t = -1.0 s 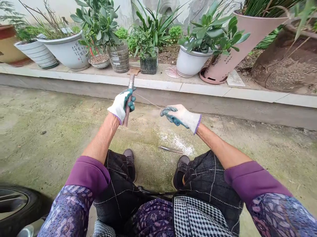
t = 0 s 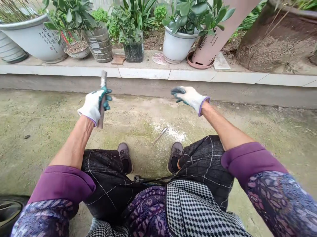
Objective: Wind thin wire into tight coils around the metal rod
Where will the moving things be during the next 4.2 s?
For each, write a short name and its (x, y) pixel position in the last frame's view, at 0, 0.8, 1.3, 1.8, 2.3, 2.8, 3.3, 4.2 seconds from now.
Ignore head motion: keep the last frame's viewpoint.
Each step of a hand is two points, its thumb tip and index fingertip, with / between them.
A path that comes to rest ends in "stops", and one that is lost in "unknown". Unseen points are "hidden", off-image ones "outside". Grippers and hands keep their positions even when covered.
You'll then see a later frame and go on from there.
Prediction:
long rod wrapped with wire coils: (102, 99) (132, 104) (140, 118) (133, 110) (138, 106) (144, 106) (145, 117) (142, 112)
thin silver wire: (141, 94) hidden hidden hidden (148, 110) hidden hidden hidden
left hand: (106, 91)/(110, 92) (142, 110)/(144, 105) (140, 120)/(140, 122) (137, 112)/(137, 113) (139, 106)/(140, 106) (144, 108)/(145, 105) (145, 117)/(146, 117) (143, 112)/(144, 113)
right hand: (175, 98)/(169, 93) (148, 109)/(149, 112) (154, 110)/(153, 112) (150, 118)/(149, 121) (153, 116)/(152, 120) (158, 107)/(156, 110) (160, 104)/(157, 106) (157, 103)/(155, 106)

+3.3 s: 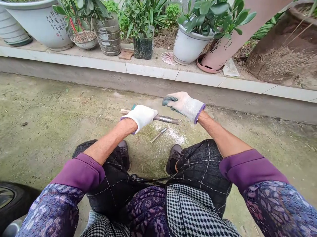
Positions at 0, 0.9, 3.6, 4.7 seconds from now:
short stick used as wire spool: (159, 135) (159, 135) (159, 135) (152, 132)
right hand: (166, 104)/(163, 106) (165, 103)/(162, 106) (158, 114)/(155, 116) (163, 109)/(161, 111)

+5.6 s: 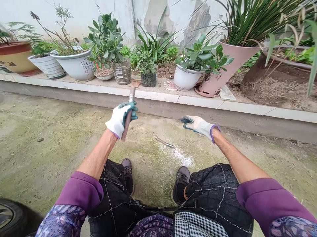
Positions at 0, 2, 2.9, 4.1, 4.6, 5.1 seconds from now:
long rod wrapped with wire coils: (129, 113) (150, 144) (152, 132) hidden (147, 145) (146, 128)
left hand: (135, 105)/(135, 104) (155, 150)/(153, 147) (160, 136)/(159, 135) unknown
right hand: (184, 126)/(180, 122) (165, 139)/(164, 141) (166, 132)/(165, 135) (167, 134)/(165, 135) (163, 138)/(164, 141) (160, 135)/(159, 137)

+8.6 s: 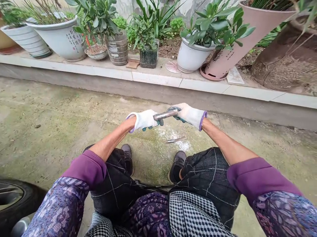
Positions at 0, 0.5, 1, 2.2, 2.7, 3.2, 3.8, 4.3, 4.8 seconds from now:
long rod wrapped with wire coils: hidden (150, 113) (159, 127) (148, 117) (145, 114) (142, 111) (145, 110) (147, 111) (151, 114)
right hand: (172, 114)/(168, 116) (166, 120)/(165, 123) (161, 118)/(163, 120) (172, 111)/(168, 114) (169, 113)/(166, 116) (162, 117)/(161, 120) (163, 119)/(162, 122) (160, 118)/(158, 120) (168, 112)/(164, 114)

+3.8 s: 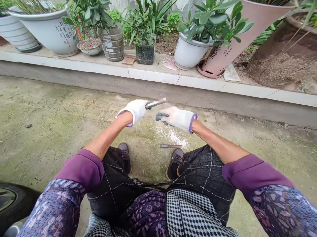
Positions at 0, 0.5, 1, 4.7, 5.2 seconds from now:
long rod wrapped with wire coils: (142, 109) (144, 109) (148, 112) hidden (147, 110)
right hand: (161, 117)/(159, 120) (157, 116)/(156, 119) (165, 110)/(161, 112) (159, 118)/(156, 117) (165, 111)/(162, 113)

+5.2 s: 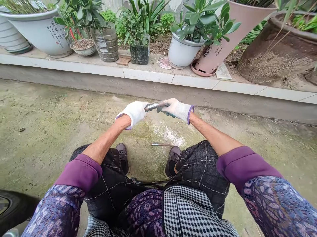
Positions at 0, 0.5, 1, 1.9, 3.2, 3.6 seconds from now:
long rod wrapped with wire coils: (142, 110) (141, 115) (142, 100) (163, 100) (181, 108) (173, 112)
left hand: (146, 111)/(148, 111) (145, 118)/(148, 119) (146, 88)/(148, 88) (155, 90)/(154, 86) (159, 116)/(163, 118) (155, 111)/(159, 113)
right hand: (160, 110)/(157, 113) (160, 111)/(157, 112) (154, 102)/(150, 97) (160, 105)/(159, 105) (172, 110)/(174, 112) (169, 110)/(166, 116)

